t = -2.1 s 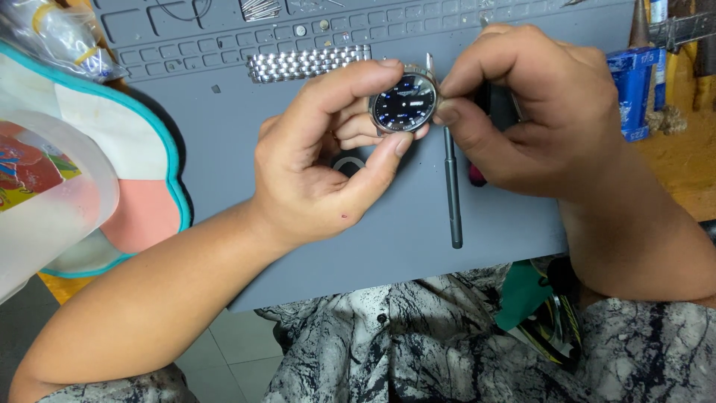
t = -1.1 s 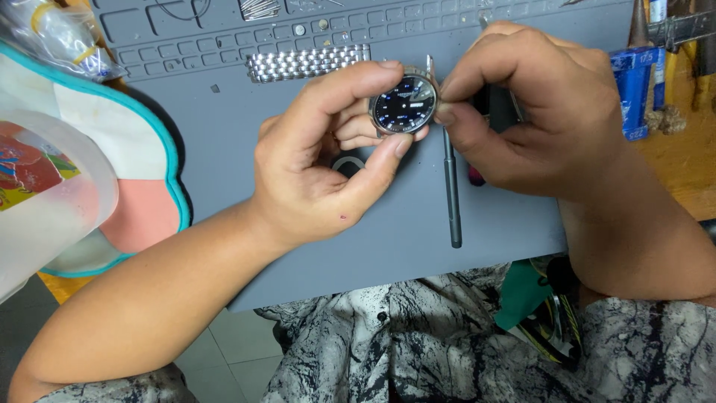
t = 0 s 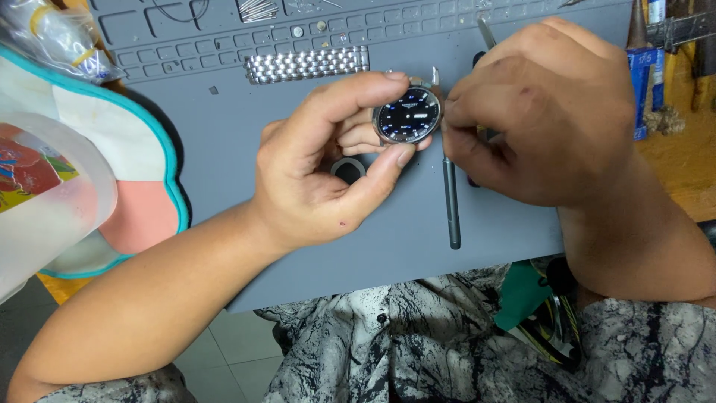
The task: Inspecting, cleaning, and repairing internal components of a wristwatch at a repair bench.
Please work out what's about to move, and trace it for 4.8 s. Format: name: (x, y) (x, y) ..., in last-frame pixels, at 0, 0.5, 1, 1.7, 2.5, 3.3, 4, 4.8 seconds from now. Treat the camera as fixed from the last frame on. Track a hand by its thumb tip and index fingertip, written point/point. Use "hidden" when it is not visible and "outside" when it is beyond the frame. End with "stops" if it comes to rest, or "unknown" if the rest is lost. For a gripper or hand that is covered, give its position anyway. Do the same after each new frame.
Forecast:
steel wristwatch case with dark dial: (407, 114) (384, 87) (387, 89) (377, 66) (379, 76) (408, 111) (406, 96) (392, 62)
left hand: (403, 145)/(389, 84) (391, 130)/(351, 55) (388, 131)/(353, 58) (370, 99)/(336, 3) (372, 102)/(366, 75) (373, 126)/(414, 110) (395, 109)/(411, 92) (385, 66)/(388, 71)
right hand: (432, 100)/(454, 117) (433, 116)/(427, 67) (435, 161)/(431, 77) (437, 127)/(419, 63) (435, 133)/(422, 70) (456, 130)/(455, 57) (447, 102)/(459, 23) (378, 246)/(380, 244)

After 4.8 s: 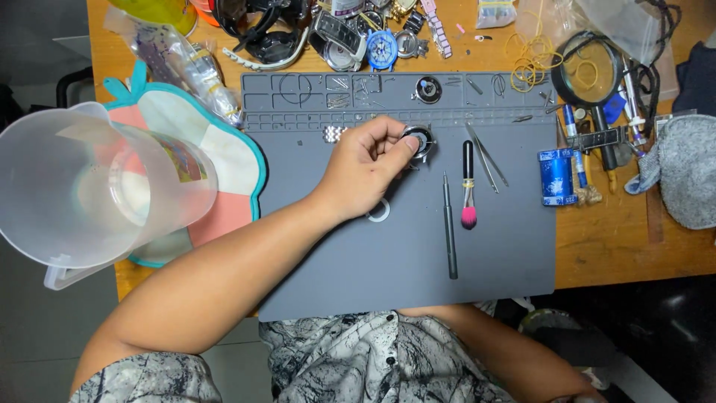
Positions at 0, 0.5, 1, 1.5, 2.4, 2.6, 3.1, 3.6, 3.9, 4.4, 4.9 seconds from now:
steel wristwatch case with dark dial: (416, 144) (405, 126) (402, 121) (407, 129) (369, 118) (380, 121) (404, 172) (408, 212) (397, 210) stops
white plastic spacer ring: (377, 209) (377, 209) (377, 209) (377, 209) (377, 209) (377, 209) (458, 150) (445, 144) (436, 161) (427, 181) (416, 156)
pink-bristled brush with black handle: (469, 185) (469, 185) (469, 185) (469, 185) (469, 185) (469, 185) (469, 185) (469, 185) (469, 185) (469, 185) (476, 170)
left hand: (412, 147)/(413, 150) (400, 128)/(405, 132) (398, 124)/(402, 127) (401, 133)/(407, 133) (375, 125)/(375, 125) (384, 132)/(391, 120) (410, 170)/(418, 161) (406, 217)/(407, 204) (431, 197)/(401, 159) (435, 194)/(436, 159) (422, 176)/(423, 131)
right hand: (389, 302)/(391, 303) (389, 296)/(389, 292) (402, 260)/(399, 255) (403, 257)/(396, 249) (449, 390)/(415, 376) (378, 234)/(376, 200) (458, 148)/(461, 139) (457, 145)/(453, 138) (448, 161)/(447, 161) (455, 171)/(444, 174) (465, 165)/(482, 116)

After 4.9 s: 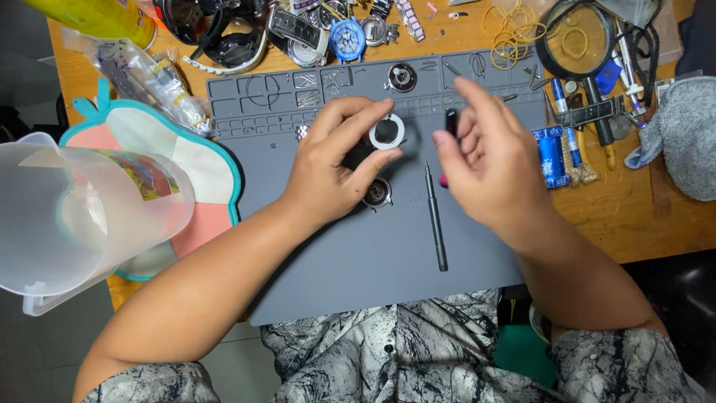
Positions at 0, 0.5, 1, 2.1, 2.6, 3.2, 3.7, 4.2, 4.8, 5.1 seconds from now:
steel wristwatch case with dark dial: (377, 193) (377, 193) (377, 193) (377, 193) (377, 193) (377, 193) (377, 193) (369, 182) (384, 152) (386, 140)
white plastic spacer ring: (387, 132) (390, 140) (386, 130) (368, 106) (370, 109) (361, 110) (392, 150) (397, 145) (405, 127) (382, 131)
pink-bristled brush with black handle: (449, 143) (437, 148) (452, 130) (414, 164) (420, 152) (454, 139) (433, 106) stops
left hand: (395, 153)/(389, 104) (402, 157)/(386, 125) (395, 150)/(390, 106) (351, 115)/(390, 90) (358, 125)/(391, 97) (362, 129)/(378, 95) (406, 167)/(396, 125) (374, 205)/(361, 161) (391, 159)/(404, 149) (373, 138)/(399, 120)
right hand: (441, 138)/(455, 83) (441, 157)/(465, 139) (455, 138)/(477, 123) (420, 182)/(433, 156) (427, 163)/(438, 146) (477, 125)/(471, 119) (417, 151)/(411, 122) (402, 146)/(414, 144) (417, 122)/(417, 111) (403, 155)/(397, 151)

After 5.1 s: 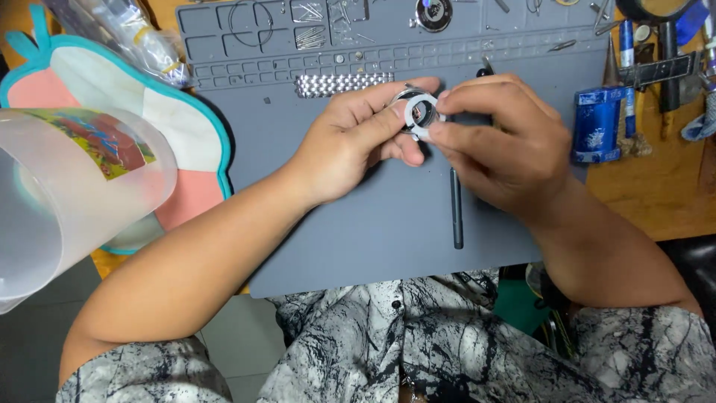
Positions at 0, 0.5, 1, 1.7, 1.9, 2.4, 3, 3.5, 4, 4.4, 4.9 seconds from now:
steel wristwatch case with dark dial: (416, 112) (418, 103) (418, 105) (424, 113) (423, 117) (420, 119) (429, 123) (407, 104) (400, 109) (387, 96) (392, 94)
white plastic spacer ring: (424, 116) (419, 105) (419, 108) (423, 117) (422, 122) (420, 123) (429, 129) (406, 107) (400, 107) (387, 94) (390, 92)
pink-bristled brush with black handle: (484, 73) (484, 73) (484, 73) (484, 73) (484, 73) (484, 73) (484, 73) (484, 73) (467, 105) (446, 144) (524, 123)
metal tweezers: (485, 71) (485, 71) (485, 71) (485, 71) (485, 71) (485, 71) (485, 71) (487, 71) (498, 97) (514, 107) (533, 120)
left hand: (403, 111)/(434, 86) (394, 106)/(428, 81) (408, 132)/(428, 82) (414, 126)/(425, 106) (412, 130)/(422, 116) (410, 130)/(420, 113) (419, 132)/(428, 124) (392, 104)/(396, 114) (394, 113)/(407, 105) (387, 102)/(394, 92) (387, 96)/(407, 60)
right hand: (438, 134)/(433, 133) (430, 129)/(423, 121) (430, 126)/(432, 124) (440, 119)/(441, 92) (437, 124)/(431, 109) (436, 121)/(432, 112) (432, 147)/(439, 127) (491, 73)/(518, 70) (528, 124)/(531, 91) (444, 141)/(483, 111) (502, 137)/(519, 99)

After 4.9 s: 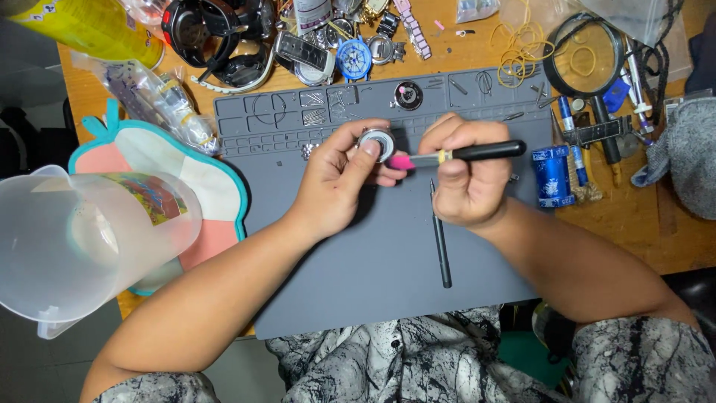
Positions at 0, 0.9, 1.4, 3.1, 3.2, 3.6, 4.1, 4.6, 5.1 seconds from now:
steel wristwatch case with dark dial: (376, 146) (371, 141) (373, 143) (345, 151) (346, 148) (358, 139) (372, 135) stops
white plastic spacer ring: (376, 146) (373, 141) (373, 145) (345, 151) (346, 148) (358, 139) (372, 135) stops
pink-bristled brush with black handle: (455, 154) (432, 141) (427, 160) (398, 229) stops
round steel case back: (407, 95) (407, 95) (407, 95) (401, 102) (406, 103) (422, 114) (396, 142) (389, 155) (388, 153)
left hand: (374, 148)/(387, 125) (352, 135)/(381, 115) (357, 139)/(383, 119) (327, 142)/(345, 141) (328, 142)/(346, 138) (344, 145)/(369, 114) (355, 142)/(379, 116) stops
right hand: (443, 163)/(453, 141) (418, 141)/(426, 126) (410, 164)/(419, 145) (406, 106)/(419, 91) (412, 105)/(419, 94) (417, 120)/(413, 104) (402, 146)/(411, 146) (398, 161)/(396, 162) (393, 156)/(400, 154)

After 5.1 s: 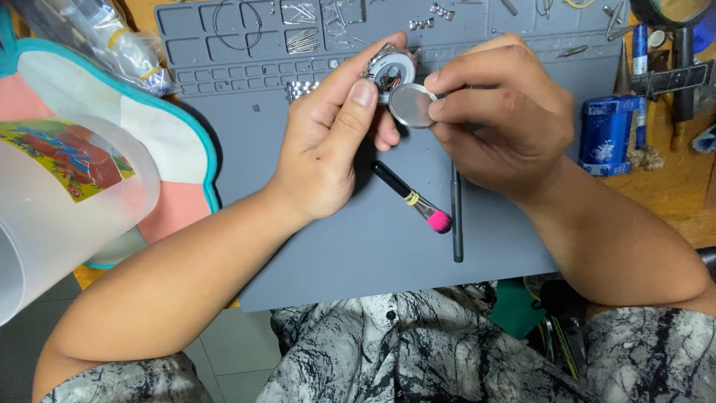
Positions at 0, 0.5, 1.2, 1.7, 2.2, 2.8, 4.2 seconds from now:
steel wristwatch case with dark dial: (390, 74) (400, 85) (406, 93) (413, 113) (414, 120) (415, 121) (419, 138)
white plastic spacer ring: (390, 74) (402, 86) (408, 94) (415, 114) hidden hidden hidden
round steel case back: (413, 105) (415, 105) (415, 107) (419, 118) (419, 123) (419, 124) (423, 141)
left hand: (368, 89)/(396, 43) (378, 99)/(407, 55) (396, 127)/(418, 68) (403, 134)/(424, 77) (399, 138)/(423, 84) (398, 141)/(421, 89) (396, 152)/(419, 111)
right hand: (422, 112)/(433, 112) (417, 112)/(430, 92) (417, 112)/(425, 93) (423, 110)/(435, 106) (420, 117)/(440, 114) (419, 113)/(446, 114) (424, 125)/(436, 126)

